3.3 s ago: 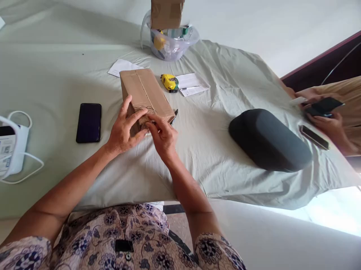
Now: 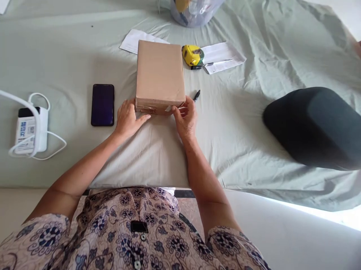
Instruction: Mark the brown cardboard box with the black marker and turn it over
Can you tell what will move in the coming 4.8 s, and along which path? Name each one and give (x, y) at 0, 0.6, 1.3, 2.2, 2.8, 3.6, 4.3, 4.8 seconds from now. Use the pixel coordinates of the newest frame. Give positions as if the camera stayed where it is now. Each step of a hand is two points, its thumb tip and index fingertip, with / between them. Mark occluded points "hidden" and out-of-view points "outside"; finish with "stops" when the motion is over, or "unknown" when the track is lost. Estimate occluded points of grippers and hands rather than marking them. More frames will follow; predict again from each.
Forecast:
black marker: (196, 96) (196, 96) (193, 101) (156, 125) (160, 119) (170, 120) (188, 103) (191, 100)
smartphone with dark purple screen: (103, 105) (103, 105) (103, 105) (103, 105) (103, 105) (103, 105) (104, 105) (115, 105)
left hand: (147, 115)/(138, 101) (145, 106)/(141, 106) (141, 108)/(141, 104) (128, 107)/(132, 96) (132, 109)/(137, 101) (121, 97)/(122, 92) (95, 99)/(90, 106) (104, 100)/(104, 101)
right hand: (171, 106)/(178, 96) (174, 106)/(176, 102) (188, 109)/(187, 106) (150, 128)/(151, 127) (154, 120)/(157, 119) (169, 121)/(168, 120) (182, 110)/(186, 105) (183, 108)/(179, 99)

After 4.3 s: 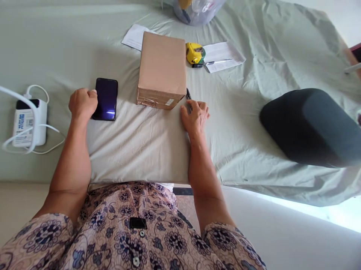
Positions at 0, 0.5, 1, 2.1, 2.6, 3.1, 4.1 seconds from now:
black marker: (189, 100) (199, 94) stops
smartphone with dark purple screen: (105, 99) (116, 100) (105, 83) (146, 118) (129, 113) (100, 106) (102, 106)
left hand: (95, 93)/(90, 99) (104, 95)/(105, 95) (94, 84)/(87, 79) (136, 120)/(136, 109) (119, 107)/(121, 99) (90, 100)/(88, 96) (171, 97)/(165, 75)
right hand: (183, 107)/(187, 102) (185, 103)/(181, 95) (155, 116)/(151, 116) (153, 153)/(157, 148) (152, 145)/(139, 134) (177, 133)/(162, 124) (178, 102)/(176, 95)

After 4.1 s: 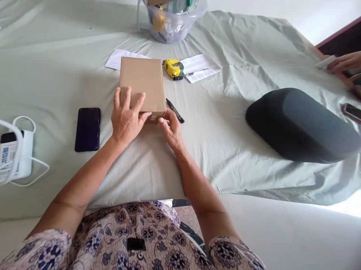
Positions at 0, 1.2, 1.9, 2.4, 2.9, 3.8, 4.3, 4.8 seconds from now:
brown cardboard box with printed corner: (143, 89) (150, 96) (156, 101) (147, 107) (146, 100) stops
left hand: (153, 114)/(145, 94) (128, 120)/(111, 95) (154, 142)/(139, 111) (123, 125)/(117, 94) (116, 113)/(108, 87) (126, 116)/(114, 105) (131, 119)/(114, 107) (131, 118)/(115, 107)
right hand: (160, 119)/(160, 110) (151, 130)/(151, 109) (150, 133)/(155, 122) (193, 107)/(189, 107) (177, 111)/(175, 114) (163, 122)/(168, 123) stops

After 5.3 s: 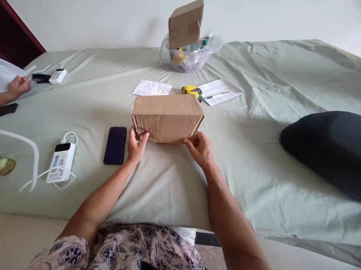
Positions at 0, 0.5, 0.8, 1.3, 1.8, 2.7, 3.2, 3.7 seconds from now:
left hand: (149, 133)/(140, 124) (146, 132)/(140, 125) (145, 135)/(135, 122) (157, 138)/(138, 125) (147, 134)/(138, 123) (140, 132)/(137, 125) stops
right hand: (184, 138)/(193, 142) (183, 139)/(191, 142) (190, 135)/(195, 135) (179, 140)/(191, 135) (200, 135)/(194, 133) (199, 137)/(196, 139) unknown

